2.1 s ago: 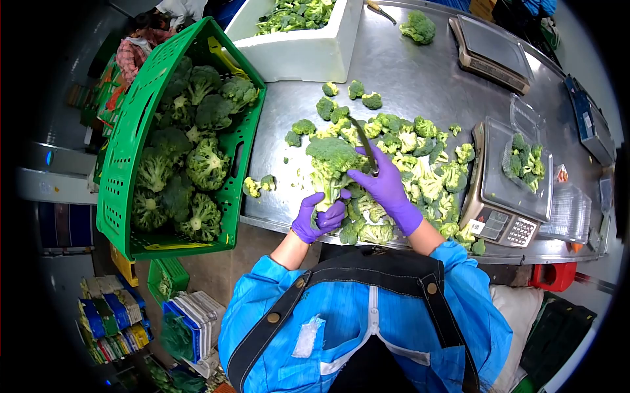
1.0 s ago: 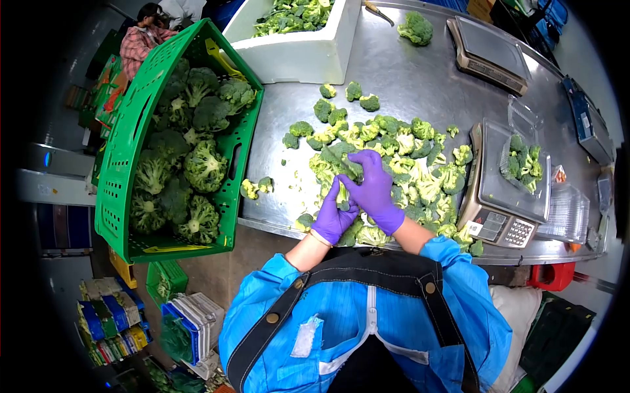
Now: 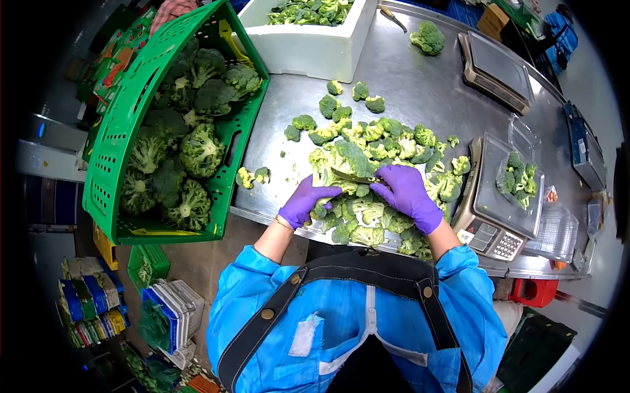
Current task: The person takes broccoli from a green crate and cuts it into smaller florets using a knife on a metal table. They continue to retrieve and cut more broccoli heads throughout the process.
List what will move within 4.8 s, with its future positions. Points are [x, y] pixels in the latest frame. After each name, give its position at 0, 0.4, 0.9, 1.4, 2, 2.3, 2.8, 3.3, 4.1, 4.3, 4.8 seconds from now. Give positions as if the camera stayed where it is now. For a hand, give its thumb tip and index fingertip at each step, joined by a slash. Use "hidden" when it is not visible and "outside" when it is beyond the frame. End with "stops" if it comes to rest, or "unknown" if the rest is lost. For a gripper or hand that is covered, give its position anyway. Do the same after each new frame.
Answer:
curved knife with wooden handle: [358, 179] [353, 183] [354, 175] [351, 176] [363, 161] [388, 155] [352, 180] [356, 195] [360, 204] [360, 206] [362, 210]
broccoli head with pale stalk: [340, 171] [342, 174] [341, 170] [341, 171] [339, 175] [340, 172] [335, 168] [349, 181] [353, 185] [355, 189] [353, 197]
left hand: [340, 189]/[341, 177] [336, 191]/[339, 184] [340, 188]/[340, 178] [346, 198]/[340, 179] [336, 190]/[335, 179] [334, 192]/[324, 176] [336, 191]/[314, 172] [337, 205]/[329, 184] [340, 207]/[335, 185] [344, 210]/[334, 188] [347, 210]/[349, 194]
right hand: [371, 186]/[382, 179] [366, 192]/[378, 188] [364, 185]/[376, 188] [360, 184]/[376, 190] [370, 175]/[367, 185] [367, 170]/[372, 154] [356, 187]/[365, 188] [358, 197]/[372, 208] [361, 202]/[369, 207] [363, 209]/[373, 210] [364, 213]/[372, 210]

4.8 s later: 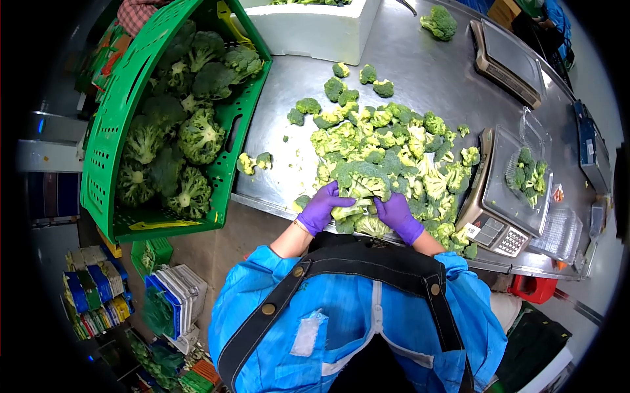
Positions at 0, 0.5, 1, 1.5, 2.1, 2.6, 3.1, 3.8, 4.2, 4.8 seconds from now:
curved knife with wooden handle: [368, 199] [367, 194] [366, 183] [371, 175] [359, 190] [350, 186] [401, 169] [397, 179] [378, 180] [410, 183]
broccoli head with pale stalk: [359, 187] [353, 182] [346, 187] [350, 185] [339, 169] [347, 177] [252, 222] hidden hidden hidden
left hand: [353, 201]/[355, 183] [351, 195]/[346, 185] [353, 203]/[343, 175] [345, 199]/[346, 177] [344, 188]/[343, 179] [350, 208]/[350, 194] [277, 222]/[269, 220] [266, 215]/[268, 216] [230, 178]/[220, 168] [229, 92]/[220, 69]
right hand: [370, 202]/[379, 200] [372, 196]/[384, 205] [372, 193]/[374, 190] [360, 202]/[369, 173] [363, 201]/[371, 190] [359, 196]/[372, 202] [392, 179]/[382, 194] [387, 186]/[378, 201] [375, 191]/[368, 208] [402, 192]/[384, 206]

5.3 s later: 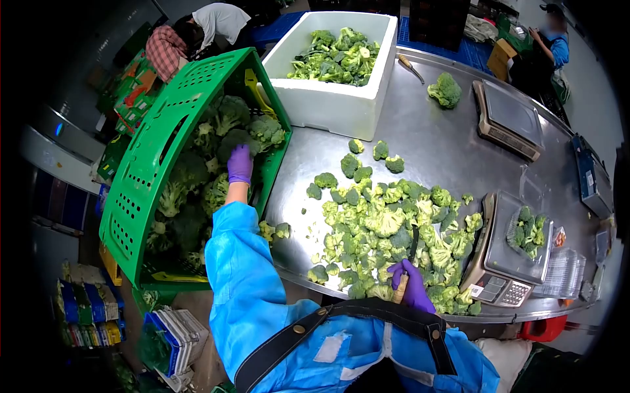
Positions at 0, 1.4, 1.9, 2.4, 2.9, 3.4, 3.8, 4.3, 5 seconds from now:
curved knife with wooden handle: [412, 252] [398, 256] [411, 258] [400, 258] [391, 262] [426, 252] [454, 242] [397, 262] [397, 264]
leafy broccoli head: [237, 146] [312, 233] [303, 222] [332, 235] [358, 230] [370, 235] [363, 228] [370, 233] [381, 233]
left hand: [250, 159]/[247, 144] [292, 246]/[278, 240] [285, 233]/[290, 222] [340, 260]/[344, 239] [337, 243]/[356, 251] [368, 266]/[365, 238] [366, 254]/[352, 234] [367, 255]/[352, 241] [374, 252]/[365, 246]
right hand: [406, 260]/[391, 270] [391, 267]/[380, 277] [403, 267]/[389, 277] [396, 273]/[385, 280] [393, 272]/[390, 269] [383, 263]/[402, 228] [439, 245]/[436, 234] [399, 274]/[398, 270] [404, 272]/[404, 270]

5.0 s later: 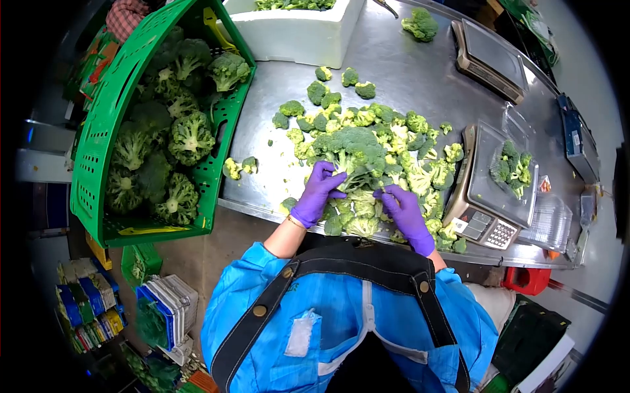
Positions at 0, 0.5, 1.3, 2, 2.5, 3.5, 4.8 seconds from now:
curved knife with wooden handle: [372, 189] [382, 181] [400, 169] [371, 191] [372, 186] [398, 166] [297, 188]
leafy broccoli head: [351, 155] [348, 154] [348, 157] [356, 158] [365, 163] [357, 171] [282, 170]
left hand: [344, 175]/[335, 170] [343, 174]/[335, 167] [335, 168]/[348, 165] [348, 179]/[337, 165] [355, 187]/[346, 168] [334, 193]/[329, 177] [277, 192]/[266, 185]
right hand: [380, 197]/[380, 196] [409, 175]/[393, 180] [399, 183]/[383, 188] [376, 205]/[380, 203] [381, 202]/[385, 202] [397, 185]/[385, 186] [302, 194]/[315, 194]

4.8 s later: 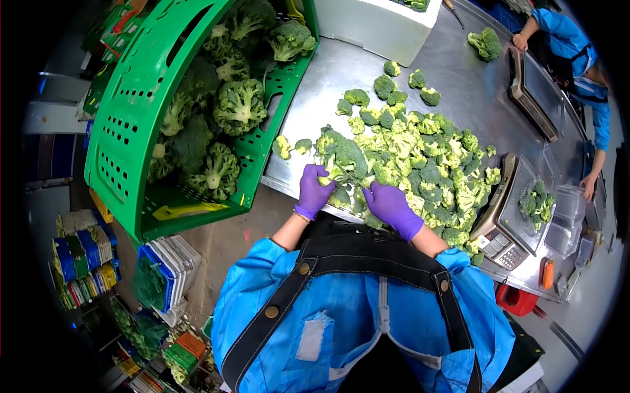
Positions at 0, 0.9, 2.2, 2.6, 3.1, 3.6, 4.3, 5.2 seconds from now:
curved knife with wooden handle: [358, 184] [356, 185] hidden [345, 177] [365, 168] [331, 190] hidden [348, 171]
leafy broccoli head: [344, 161] [346, 165] [326, 158] [339, 158] [325, 160] [310, 157] [333, 166] [264, 235]
left hand: [334, 183]/[324, 174] [332, 185]/[323, 175] [321, 182]/[309, 174] [329, 183]/[317, 176] [312, 185]/[304, 172] [301, 183]/[306, 163] [307, 185]/[324, 172] [252, 242]/[252, 235]
right hand: [364, 191]/[373, 193] [359, 194]/[367, 197] [337, 183]/[345, 190] [347, 186]/[355, 197] [367, 184]/[367, 197] [341, 203]/[352, 202] [343, 188]/[348, 185] [350, 187]/[352, 195]

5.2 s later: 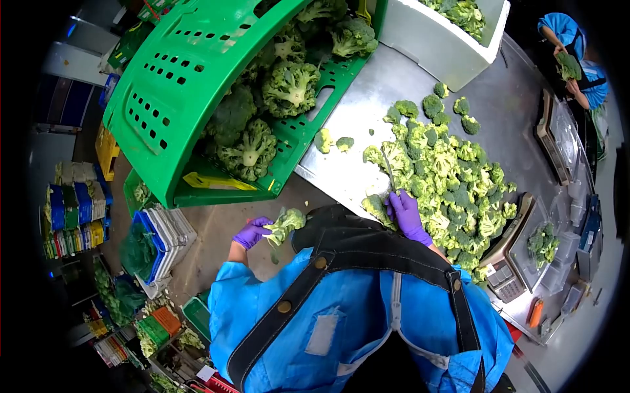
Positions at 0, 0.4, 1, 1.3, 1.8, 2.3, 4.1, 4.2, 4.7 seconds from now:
curved knife with wooden handle: [391, 179] [390, 183] [433, 174] [431, 177] [434, 170] [445, 178] [397, 184] [395, 184] [392, 179]
round broccoli crown piece: hidden hidden [420, 140] [387, 151] [400, 170] [404, 185] [389, 167] stops
left hand: [270, 231]/[271, 224] [298, 181]/[295, 177] [392, 171]/[416, 150] [383, 161]/[389, 124] [396, 185]/[395, 151] [396, 198]/[401, 167] [381, 152]/[394, 147] [376, 148]/[391, 147] [356, 137]/[390, 148]
right hand: [390, 195]/[389, 203] [390, 199]/[390, 207] [427, 188]/[418, 191] [424, 190]/[416, 183] [405, 188]/[426, 163] [420, 186]/[423, 184] [399, 198]/[406, 197] [397, 199]/[405, 200] [393, 195]/[405, 198]

